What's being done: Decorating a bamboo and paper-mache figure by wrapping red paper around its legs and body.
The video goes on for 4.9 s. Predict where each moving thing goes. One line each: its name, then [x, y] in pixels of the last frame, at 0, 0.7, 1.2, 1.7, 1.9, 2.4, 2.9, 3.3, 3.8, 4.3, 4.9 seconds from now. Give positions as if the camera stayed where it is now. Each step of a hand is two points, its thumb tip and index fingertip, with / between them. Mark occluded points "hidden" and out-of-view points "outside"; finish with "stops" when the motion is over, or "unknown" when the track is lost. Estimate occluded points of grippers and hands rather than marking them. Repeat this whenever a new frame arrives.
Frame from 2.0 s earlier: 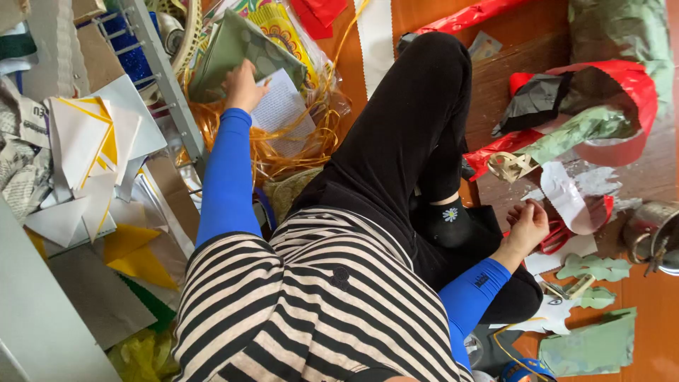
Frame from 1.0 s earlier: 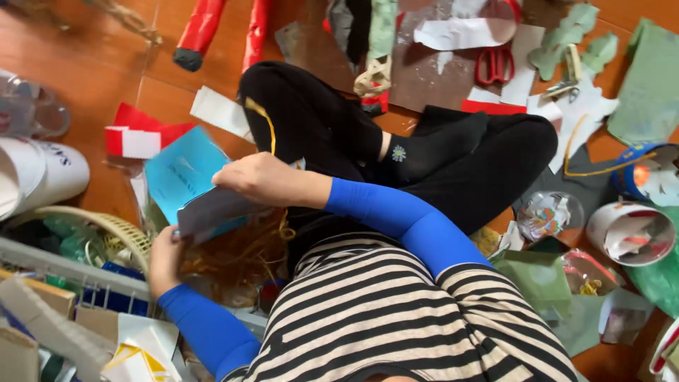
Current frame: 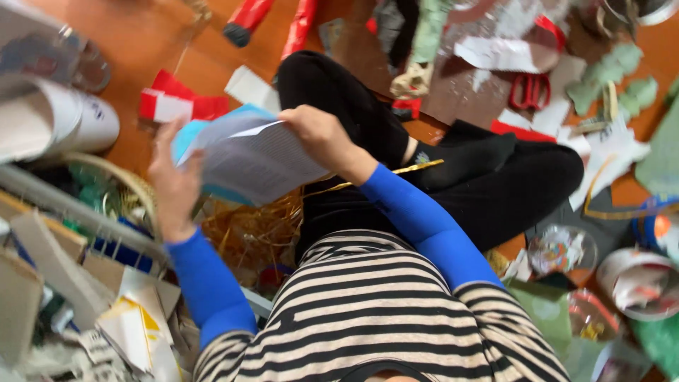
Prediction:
blue-covered booklet: [244, 157] [272, 129] [182, 199] [205, 192] stops
printed white page: [260, 161] [324, 154] [459, 113] [417, 147] [425, 107] [426, 73] [412, 80] [415, 85] [431, 56] [432, 57] [437, 37]
bamboo and paper-mache figure: [355, 27] [355, 27] [355, 27] [355, 27] [355, 27] [355, 27] outside outside outside outside outside
black paper piece: [397, 30] [397, 30] [397, 30] [397, 30] [397, 30] [397, 30] [397, 30] [397, 30] [397, 30] [397, 30] [448, 56]
golden ribbon: [366, 178] [326, 210] stops
left hand: [203, 148]/[187, 121] [244, 185]/[240, 178] [169, 215]/[168, 206] [361, 97]/[365, 71] [432, 58]/[430, 38] outside outside outside [456, 58]/[436, 11] [448, 65]/[439, 2] [449, 58]/outside
right hand: [287, 126]/[281, 118] [372, 96]/[377, 106] [529, 103]/[537, 96] [503, 76]/[502, 81] [474, 28]/[473, 37] outside [439, 3]/outside [435, 1]/[446, 18] outside/[449, 1] [445, 43]/[470, 24] [457, 20]/[459, 23]

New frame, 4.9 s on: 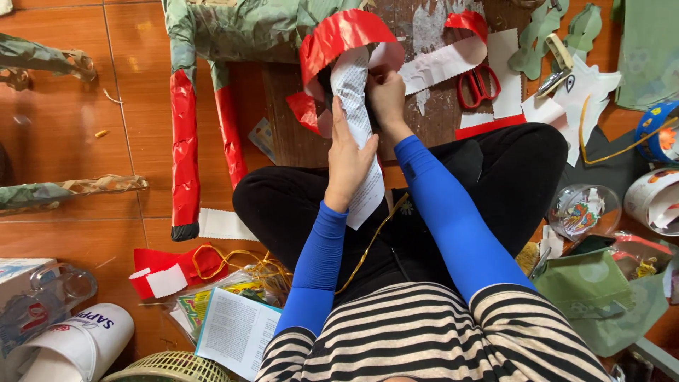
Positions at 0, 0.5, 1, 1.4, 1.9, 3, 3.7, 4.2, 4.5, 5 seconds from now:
printed white page: [355, 127] [359, 136] [359, 133] [362, 127] [353, 148] [362, 141] [353, 144] [344, 137] [346, 128] [351, 114]
bamboo and paper-mache figure: [253, 37] [256, 45] [257, 41] [251, 33] [256, 38] [250, 54] [256, 72] [245, 90] [253, 75] [260, 38]
black paper piece: [373, 90] [380, 104] [382, 92] [397, 82] [379, 111] stops
left hand: [377, 137]/[333, 94] [376, 139]/[353, 110] [370, 128]/[338, 108] [363, 134]/[358, 117] [323, 109]/[337, 107] [373, 149]/[343, 110] [348, 155]/[344, 150] [353, 152]/[345, 144] [350, 155]/[345, 149] [334, 149]/[345, 151]
right hand: [363, 70]/[366, 69] [391, 124]/[385, 122] [398, 92]/[401, 95] [433, 80]/[441, 67] [332, 99]/[359, 84] [356, 83]/[354, 111] [367, 156]/[365, 153] [358, 200]/[349, 184] [349, 184]/[347, 182] [349, 164]/[362, 158]

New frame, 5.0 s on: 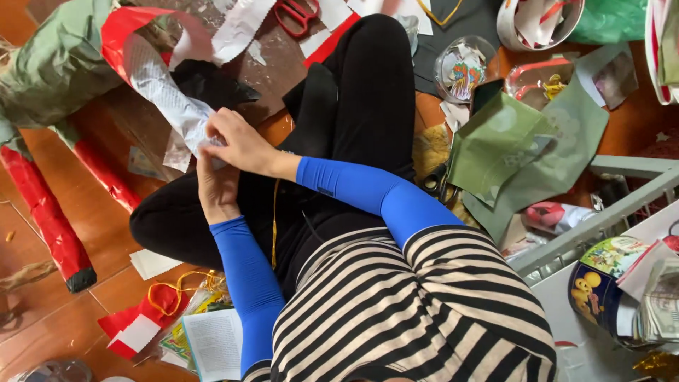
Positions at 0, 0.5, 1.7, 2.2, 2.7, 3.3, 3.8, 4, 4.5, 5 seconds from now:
printed white page: [175, 101] [180, 117] [181, 108] [176, 107] [150, 130] [152, 135] [156, 129] [162, 125] [199, 124] [205, 135]
bamboo and paper-mache figure: [64, 69] [73, 117] [81, 148] [61, 131] outside outside outside [7, 94] [61, 123] [73, 140]
black paper piece: [212, 85] [212, 85] [212, 85] [212, 85] [174, 91] [210, 97] [208, 105] [208, 106] [249, 173] [262, 178]
left hand: [189, 143]/[213, 137] [198, 145]/[210, 136] [204, 143]/[182, 136] [217, 144]/[209, 133] [173, 143]/[159, 119] [193, 105]/[164, 100] [176, 115]/[156, 107] [184, 133]/[170, 125] [219, 174]/[187, 168] [218, 170]/[224, 156]
right hand: [200, 152]/[210, 139] [205, 119]/[202, 104] [206, 134]/[202, 115] [192, 121]/[191, 100] [166, 160]/[170, 129] [172, 166]/[174, 136] [177, 158]/[178, 130] [181, 152]/[180, 125] [204, 130]/[199, 109] [208, 137]/[199, 118]

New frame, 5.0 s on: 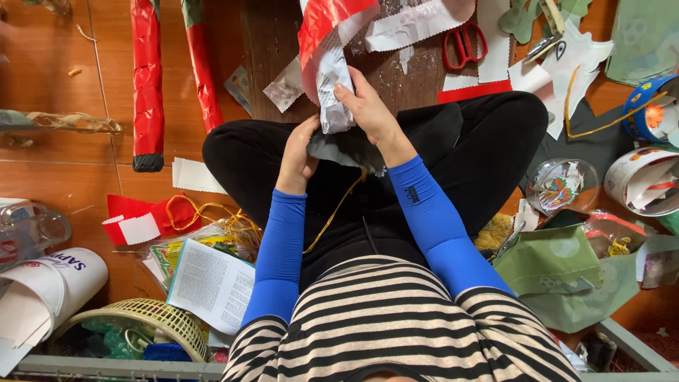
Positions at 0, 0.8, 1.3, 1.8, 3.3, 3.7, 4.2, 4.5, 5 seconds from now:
printed white page: [333, 85] [337, 84] [334, 81] [325, 92] [319, 16] outside [318, 2] outside outside
bamboo and paper-mache figure: [228, 16] [231, 13] [228, 11] [215, 21] outside outside outside outside outside
black paper piece: [345, 151] [343, 144] [337, 129] [325, 129] [357, 121] [352, 111] [342, 111] stops
left hand: [318, 121]/[329, 112] [323, 151]/[328, 119] [332, 143]/[329, 117] [343, 137]/[329, 119] [348, 94]/[335, 72] [350, 94]/[338, 73] [349, 92]/[338, 71] [349, 95]/[340, 73] [346, 100]/[346, 78]
right hand: [337, 89]/[336, 66] [335, 90]/[339, 64] [329, 87]/[349, 58] [332, 142]/[342, 123] [379, 146]/[385, 114] [348, 106]/[360, 110] [351, 98]/[359, 86] [348, 96]/[352, 90] [358, 17]/[357, 29]

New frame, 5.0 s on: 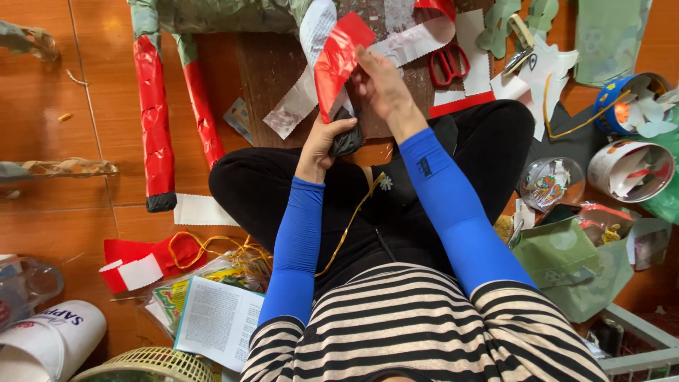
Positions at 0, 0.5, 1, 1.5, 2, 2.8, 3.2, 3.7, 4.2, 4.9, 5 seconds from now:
printed white page: [317, 37] [313, 34] [320, 26] [322, 45] [322, 42] [326, 59] [326, 56] [324, 61] stops
bamboo and paper-mache figure: [228, 21] [226, 23] [231, 21] [230, 20] [231, 32] [228, 37] [226, 34] [225, 39] [229, 50] [222, 61] [224, 61]
long red paper strip: [339, 58] [339, 55] [339, 69] [360, 86] [352, 75] [369, 101] [369, 101] [369, 109] [363, 108] stops
left hand: [351, 124]/[347, 105] [346, 117]/[335, 96] [342, 110]/[320, 89] [343, 111]/[317, 88] [344, 133]/[343, 126] [349, 133]/[345, 118] [354, 136]/[346, 113] [352, 137]/[345, 117] [340, 135]/[316, 113] [333, 150]/[321, 135] [320, 142]/[310, 125]
right hand: [360, 51]/[359, 62] [317, 97]/[323, 109] [310, 99]/[324, 112] [359, 95]/[358, 104] [318, 96]/[326, 109] [375, 107]/[374, 105] [378, 110]/[378, 109] [373, 117]/[370, 119] [378, 114]/[383, 113] stops

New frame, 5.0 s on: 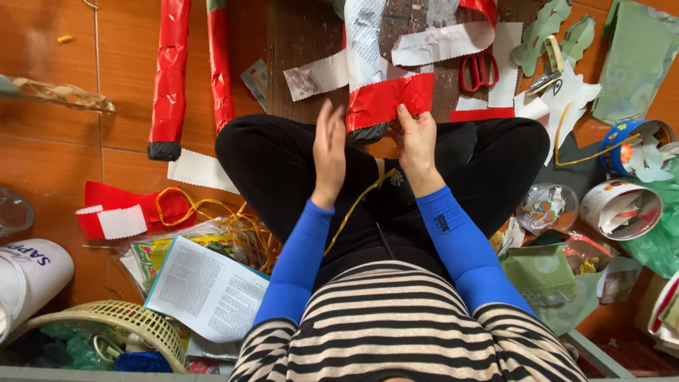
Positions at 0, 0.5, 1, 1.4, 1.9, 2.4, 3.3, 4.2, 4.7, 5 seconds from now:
printed white page: [364, 42] [362, 46] [361, 44] [365, 53] [356, 56] [353, 48] [345, 34] [349, 29] [351, 34] [340, 31]
bamboo and paper-mache figure: [260, 13] [257, 16] [253, 12] [258, 32] [251, 36] [207, 39] outside outside outside outside
long red paper strip: [390, 100] [390, 107] [389, 105] [389, 99] [356, 112] [206, 37] [407, 91] [398, 61] [278, 66] outside
black paper piece: [368, 134] [372, 138] [373, 139] [372, 140] [365, 146] [359, 146] [348, 144] [353, 148] [348, 153] hidden
left hand: [345, 124]/[336, 103] [383, 115]/[360, 100] [385, 118]/[359, 102] [360, 117]/[368, 106] [354, 128]/[319, 92] [346, 37]/[316, 16] [368, 103]/[349, 87] [366, 118]/[339, 77] [267, 60]/[214, 42] [387, 53]/[415, 43]
right hand: [401, 106]/[405, 104] [403, 111]/[407, 106] [410, 118]/[400, 132] [361, 96]/[375, 75] [365, 93]/[354, 94] [341, 127]/[361, 99] [377, 86]/[380, 83] [342, 54]/[337, 76] [355, 54]/[348, 57] [338, 87]/[356, 67]

